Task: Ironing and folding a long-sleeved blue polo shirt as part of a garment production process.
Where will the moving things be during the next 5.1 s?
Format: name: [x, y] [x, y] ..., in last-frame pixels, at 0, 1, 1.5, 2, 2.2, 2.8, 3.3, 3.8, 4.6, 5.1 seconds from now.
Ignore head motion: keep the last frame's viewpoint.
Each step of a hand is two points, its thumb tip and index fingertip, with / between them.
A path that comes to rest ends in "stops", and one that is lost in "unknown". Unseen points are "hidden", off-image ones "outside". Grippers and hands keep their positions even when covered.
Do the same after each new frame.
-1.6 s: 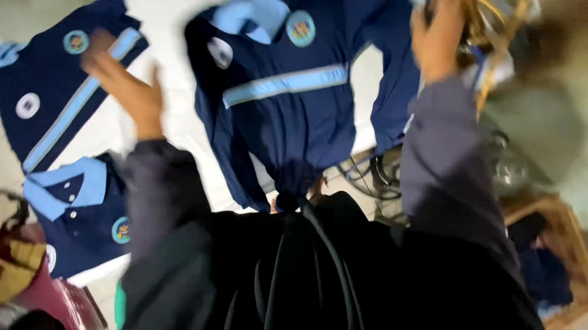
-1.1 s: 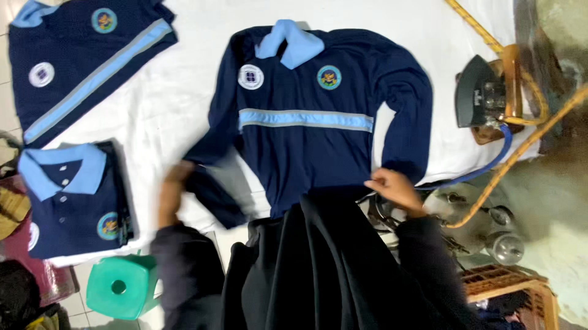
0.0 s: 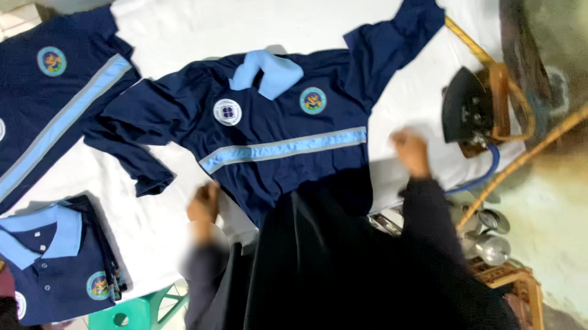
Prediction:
navy long-sleeved polo shirt: [287, 151] [288, 167] [286, 170] [293, 170] [287, 170] [286, 165] [278, 169] [277, 167] [281, 171] [281, 171]
left hand: [215, 182]/[210, 188] [212, 235]/[205, 237] [199, 245]/[188, 243] [190, 162]/[179, 170] [191, 154]/[179, 162] [182, 154]/[168, 163] [182, 159]/[174, 170] [185, 159]/[163, 164] [237, 162]/[230, 142] [346, 183]/[348, 150]
right hand: [392, 135]/[396, 136] [392, 195]/[397, 194] [400, 198]/[404, 197] [374, 128]/[382, 128] [367, 122]/[380, 125] [380, 117]/[391, 124] [365, 125]/[373, 111] [350, 137]/[364, 109] [349, 140]/[363, 111] [365, 133]/[371, 109]

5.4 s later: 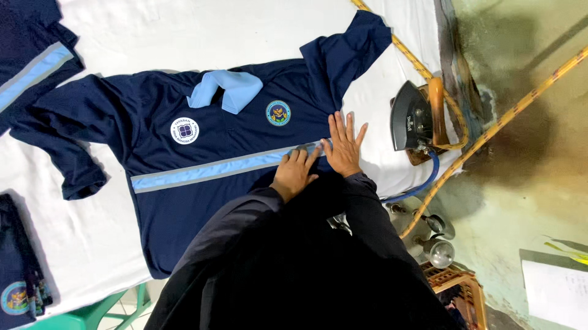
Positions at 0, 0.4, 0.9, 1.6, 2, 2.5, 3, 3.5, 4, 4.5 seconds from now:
navy long-sleeved polo shirt: [234, 170] [234, 170] [234, 170] [234, 170] [235, 176] [246, 180] [240, 172] stops
steam iron with wooden handle: [416, 116] [416, 116] [414, 120] [334, 158] [286, 162] [211, 176] [163, 184] [327, 149] [365, 155] [423, 136]
left hand: [317, 177]/[314, 150] [318, 179]/[314, 149] [315, 179]/[313, 149] [175, 170]/[149, 163] [139, 176]/[131, 182] [137, 179]/[133, 183] [71, 199]/[84, 183] [132, 186]/[115, 179] [138, 197]/[115, 191] [141, 206]/[131, 210]
right hand: [321, 139]/[330, 115] [372, 122]/[395, 103] [413, 121]/[435, 96] [345, 163]/[339, 152] [292, 166]/[285, 156] [212, 184]/[198, 171] [157, 186]/[152, 183] [340, 154]/[342, 149] [377, 164]/[383, 139] [427, 135]/[478, 111]

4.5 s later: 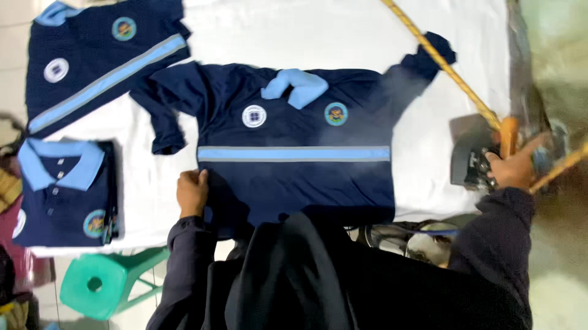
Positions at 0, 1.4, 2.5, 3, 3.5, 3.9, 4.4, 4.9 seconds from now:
navy long-sleeved polo shirt: [294, 159] [294, 174] [308, 179] [309, 178] [306, 181] [309, 179] [300, 180] [298, 178]
left hand: [205, 172]/[196, 174] [284, 106]/[286, 108] [273, 117]/[280, 122] [272, 114]/[278, 119] [276, 118]/[281, 123] [280, 116]/[286, 120] [275, 115]/[280, 111] [281, 147]/[263, 133]
right hand: [488, 154]/[551, 134] [328, 118]/[327, 116] [320, 146]/[324, 144] [330, 138]/[329, 136] [335, 141]/[327, 144] [310, 143]/[322, 130] [282, 146]/[291, 140] [289, 130]/[298, 120]

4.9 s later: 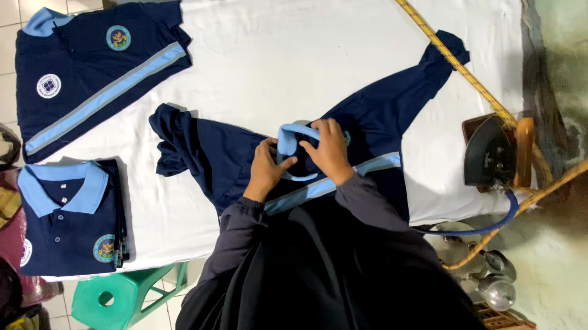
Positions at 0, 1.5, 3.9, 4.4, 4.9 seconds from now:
navy long-sleeved polo shirt: [312, 188] [309, 188] hidden hidden [476, 109]
left hand: [296, 160]/[275, 144] [244, 142]/[249, 126] unknown
right hand: [304, 141]/[313, 131] [374, 130]/[368, 124] unknown

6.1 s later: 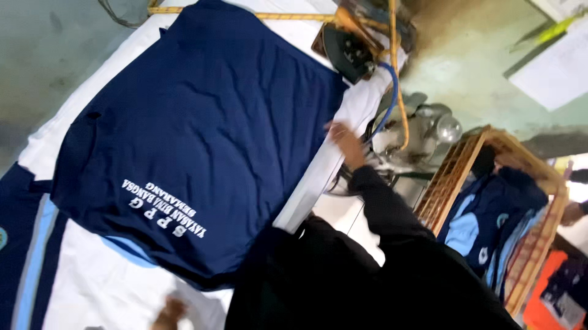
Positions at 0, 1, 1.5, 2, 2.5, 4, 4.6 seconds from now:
navy long-sleeved polo shirt: [207, 142] [220, 161] [225, 148] [225, 148] [217, 142] [216, 143] [225, 150]
left hand: [164, 288]/[177, 298] [230, 309]/outside [249, 313]/[239, 319] outside [140, 283]/[135, 283] [95, 257]/[65, 261] [76, 217]/[71, 218]
right hand: [331, 126]/[330, 118] [348, 111]/[346, 95] [319, 122]/[317, 99] [300, 120]/[291, 100] [270, 128]/[260, 112] [266, 129]/[259, 113] [193, 82]/[195, 83]

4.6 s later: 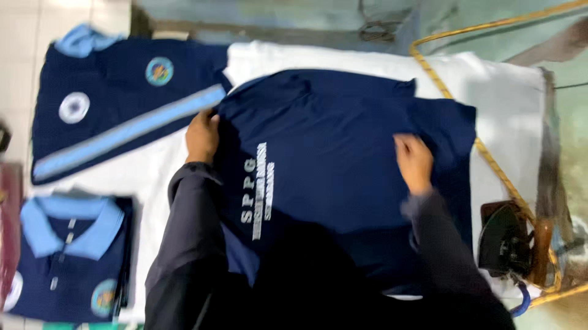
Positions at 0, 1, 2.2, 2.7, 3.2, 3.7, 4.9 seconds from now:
navy long-sleeved polo shirt: [340, 183] [329, 188] [342, 166] [344, 173] [344, 173] [322, 181] [341, 188]
left hand: [218, 116]/[214, 112] [210, 92]/[208, 96] [231, 65]/[222, 62] [265, 163]/[250, 140] [279, 215]/[265, 191] [341, 285]/[349, 261] [281, 251]/[278, 245]
right hand: [396, 138]/[396, 140] [470, 154]/[467, 153] [467, 97]/[477, 102] [435, 164]/[451, 149] [424, 229]/[443, 215] [457, 273]/[467, 279] [435, 209]/[452, 195]

